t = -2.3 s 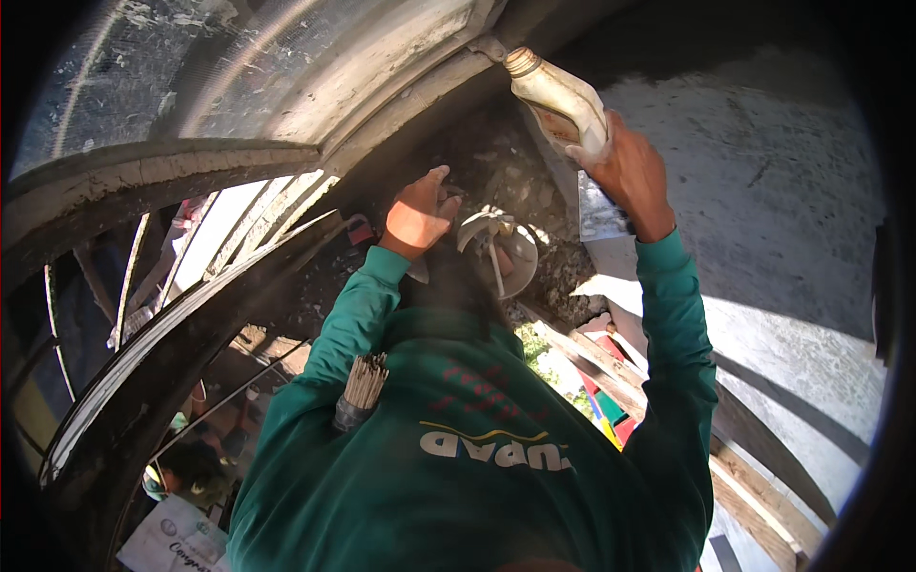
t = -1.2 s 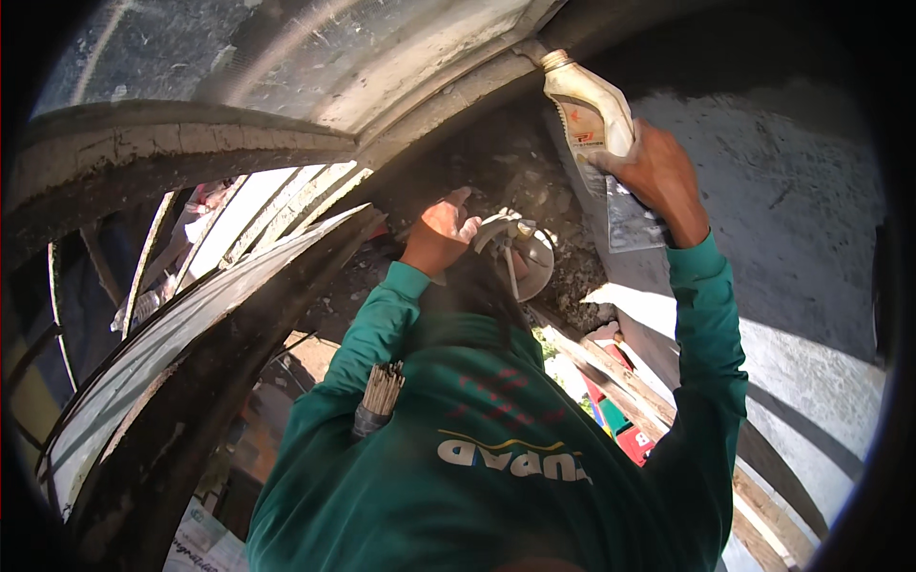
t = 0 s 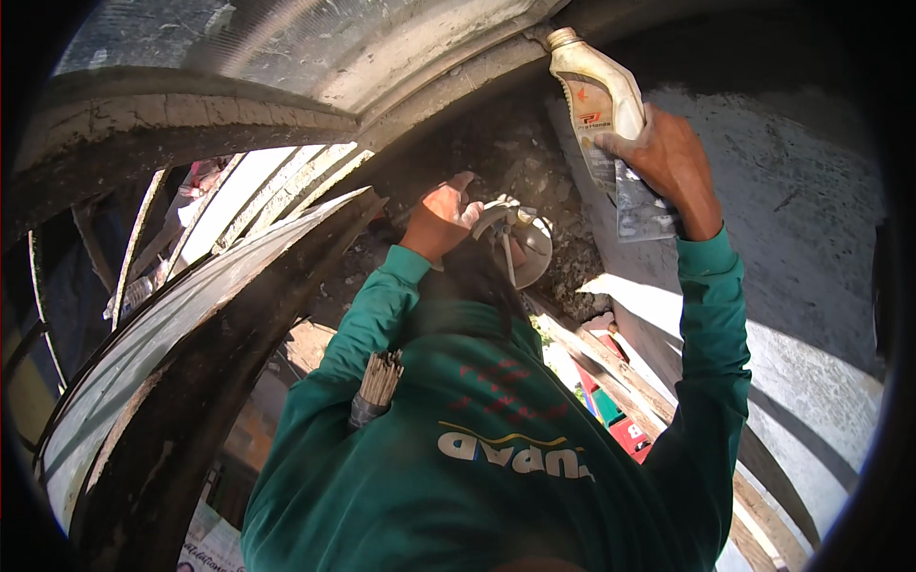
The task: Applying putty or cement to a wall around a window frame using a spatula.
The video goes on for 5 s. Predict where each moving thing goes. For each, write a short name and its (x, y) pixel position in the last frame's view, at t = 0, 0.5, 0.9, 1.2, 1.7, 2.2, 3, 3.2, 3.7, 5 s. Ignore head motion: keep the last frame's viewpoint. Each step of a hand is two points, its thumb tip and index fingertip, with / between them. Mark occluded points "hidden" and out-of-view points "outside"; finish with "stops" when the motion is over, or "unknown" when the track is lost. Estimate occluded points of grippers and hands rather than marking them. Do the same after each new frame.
cream plastic oil bottle: (600, 100) (602, 100) (602, 103) (594, 113) (595, 121) (594, 113) (595, 113) (595, 115) (583, 118) (593, 119)
flat rectangular metal spatula: (643, 207) (646, 207) (646, 210) (627, 220) (617, 224) (623, 219) (624, 219) (621, 220) (606, 222) (622, 225)
right hand: (604, 140)/(636, 126) (606, 141)/(639, 128) (606, 144)/(638, 130) (594, 154)/(624, 142) (592, 160)/(622, 152) (595, 154)/(622, 143) (596, 152)/(626, 142) (594, 155)/(622, 145) (584, 157)/(614, 147) (596, 160)/(624, 150)

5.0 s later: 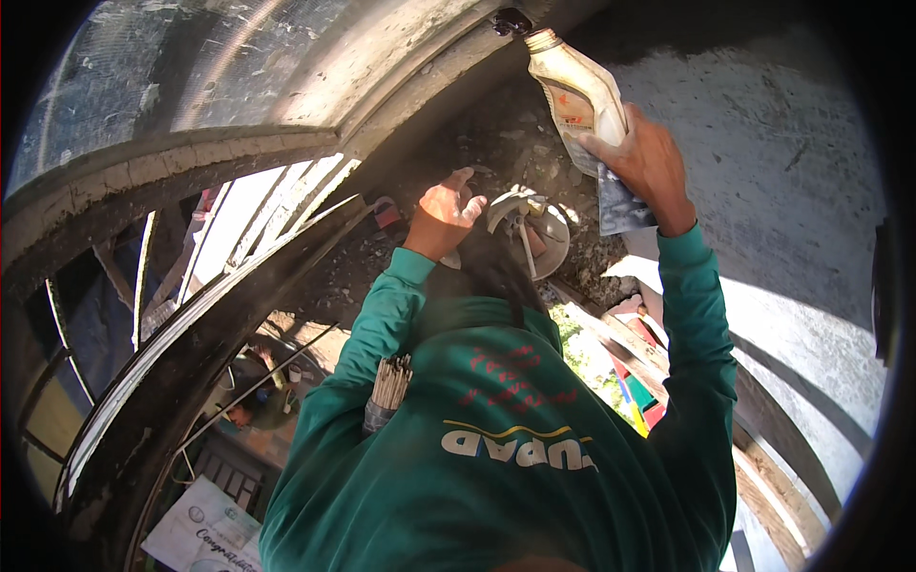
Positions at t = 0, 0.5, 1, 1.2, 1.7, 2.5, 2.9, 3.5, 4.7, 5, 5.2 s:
cream plastic oil bottle: (578, 96) (582, 88) (576, 94) (577, 95) (578, 92) (577, 92) (595, 124) (545, 198) (424, 220) stops
flat rectangular metal spatula: (624, 203) (624, 199) (616, 200) (618, 202) (620, 203) (621, 200) (586, 230) (548, 283) (537, 91) (514, 54) (513, 50)
left hand: (481, 201)/(470, 172) (481, 203)/(469, 175) (480, 201)/(469, 172) (480, 200)/(470, 172) (480, 200)/(468, 173) (478, 200)/(467, 172) (481, 201)/(473, 166) (535, 251)/(522, 191) (444, 257)/(417, 216) stops
right hand: (586, 138)/(617, 123) (585, 131)/(617, 115) (578, 135)/(609, 122) (581, 137)/(610, 123) (579, 137)/(612, 124) (581, 133)/(613, 116) (579, 162)/(609, 147) (535, 233)/(565, 209) (546, 98)/(548, 106) (524, 56)/(533, 70) (521, 47)/(535, 64)

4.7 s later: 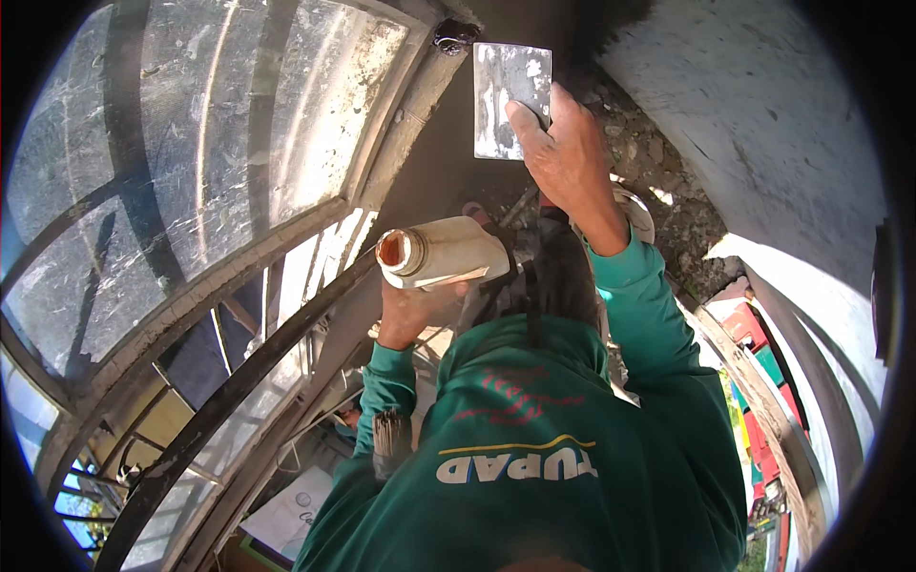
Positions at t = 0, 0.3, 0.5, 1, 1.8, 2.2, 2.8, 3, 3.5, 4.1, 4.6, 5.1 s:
cream plastic oil bottle: (447, 253) (450, 255) (453, 254) (447, 257) (458, 259) (467, 256) (466, 253) (465, 251) (459, 249) (448, 261) stops
flat rectangular metal spatula: (511, 100) (465, 72) (471, 64) (488, 60) (521, 72) (514, 78) (505, 86) (509, 86) (505, 87) (501, 86) (495, 90) (503, 88)
left hand: (467, 287)/(443, 248) (470, 289)/(448, 251) (471, 288)/(449, 248) (468, 291)/(443, 249) (476, 295)/(457, 252) (480, 290)/(461, 249) (485, 286)/(464, 242) (484, 287)/(461, 243) (478, 283)/(456, 241) (468, 297)/(448, 253) (467, 296)/(448, 246) (467, 296)/(451, 254)
right hand: (517, 107)/(534, 110) (472, 72)/(498, 79) (473, 59)/(504, 68) (508, 47)/(526, 54) (525, 67)/(525, 63) (520, 80)/(515, 75) (512, 87)/(508, 83) (509, 87)/(508, 83) (509, 70)/(515, 60) (501, 71)/(514, 70) (497, 75)/(511, 71) (507, 71)/(513, 63)

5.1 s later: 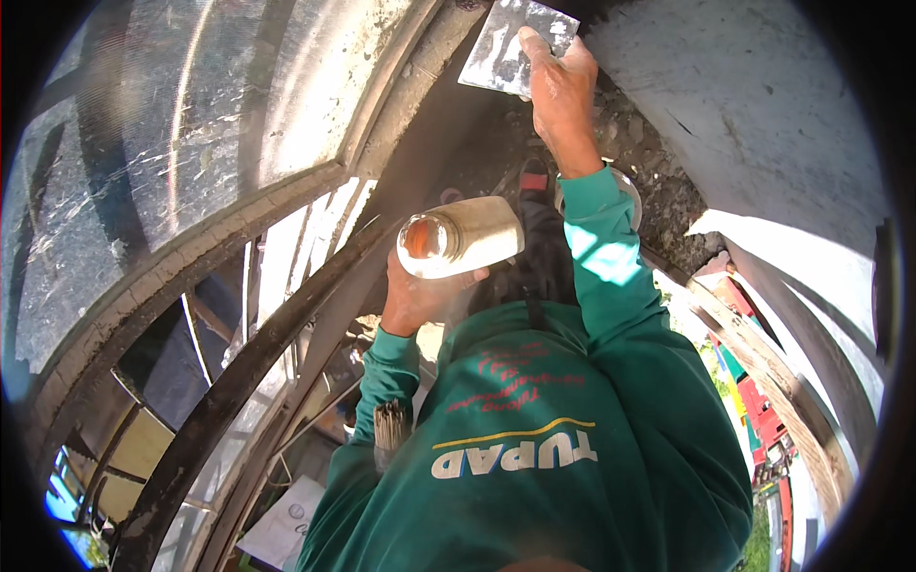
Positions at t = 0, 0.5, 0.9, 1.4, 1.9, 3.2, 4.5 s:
cream plastic oil bottle: (462, 237) (472, 242) (457, 262) (426, 275) (429, 279) (468, 269) (452, 247)
flat rectangular metal spatula: (517, 49) (499, 42) (513, 34) (513, 29) (513, 41) (526, 27) hidden
left hand: (483, 270)/(460, 226) (494, 283)/(466, 232) (482, 304)/(450, 246) (445, 315)/(418, 262) (452, 316)/(422, 266) (485, 308)/(451, 257) (481, 289)/(449, 228)

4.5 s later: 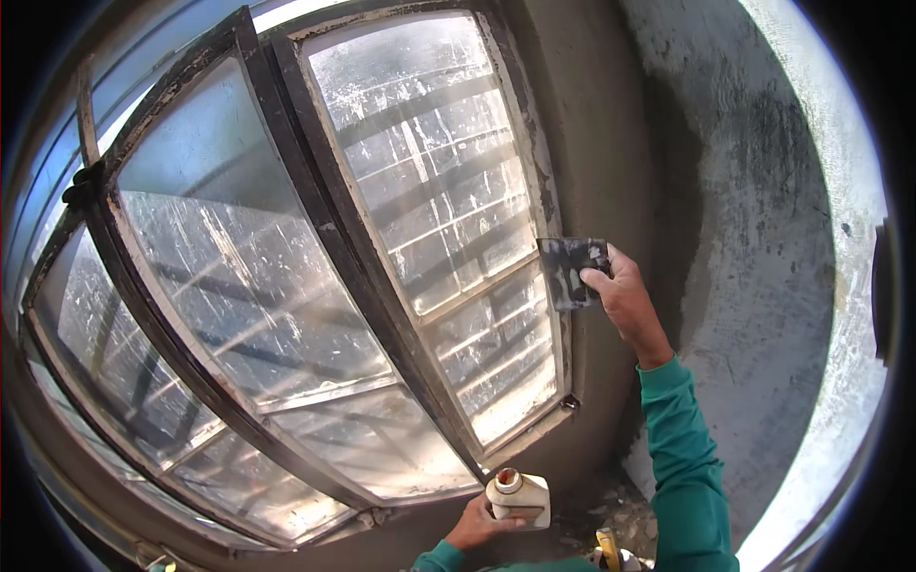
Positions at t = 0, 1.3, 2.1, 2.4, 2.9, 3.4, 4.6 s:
cream plastic oil bottle: (518, 499) (496, 506) (515, 474) (532, 474) (523, 488) (524, 477) (472, 512)
flat rectangular metal spatula: (574, 272) (331, 38) (580, 261) (592, 462) (558, 456) (560, 452) (544, 479)
left hand: (523, 523)/(519, 494) (506, 529)/(494, 498) (519, 502)/(511, 471) (536, 502)/(528, 468) (526, 511)/(516, 482) (525, 501)/(511, 471) (486, 530)/(465, 505)
right hand: (584, 275)/(576, 261) outside/(314, 13) (601, 238)/(588, 240) (600, 464)/(617, 439) (554, 477)/(553, 476) (549, 490)/(549, 467) (551, 485)/(548, 469)

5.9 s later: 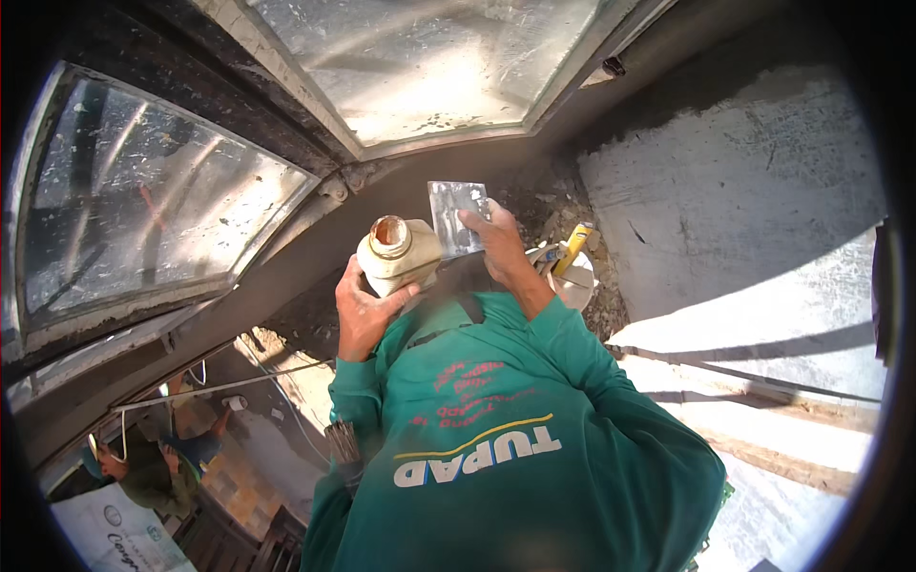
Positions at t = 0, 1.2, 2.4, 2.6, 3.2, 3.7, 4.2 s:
cream plastic oil bottle: (399, 256) (389, 298) (321, 284) (316, 285) (292, 294) (293, 298) (283, 300)
flat rectangular metal spatula: (458, 217) (429, 215) (385, 217) (385, 227) (364, 239) (356, 236) (353, 236)
left hand: (417, 287)/(387, 247) (417, 326)/(381, 303) (332, 315)/(313, 279) (328, 316)/(307, 280) (310, 322)/(295, 300) (309, 326)/(291, 300) (304, 327)/(282, 302)
right hand: (464, 212)/(462, 201) (430, 210)/(433, 204) (383, 205)/(397, 199) (383, 220)/(395, 211) (380, 231)/(384, 221) (367, 232)/(371, 222) (363, 231)/(368, 222)

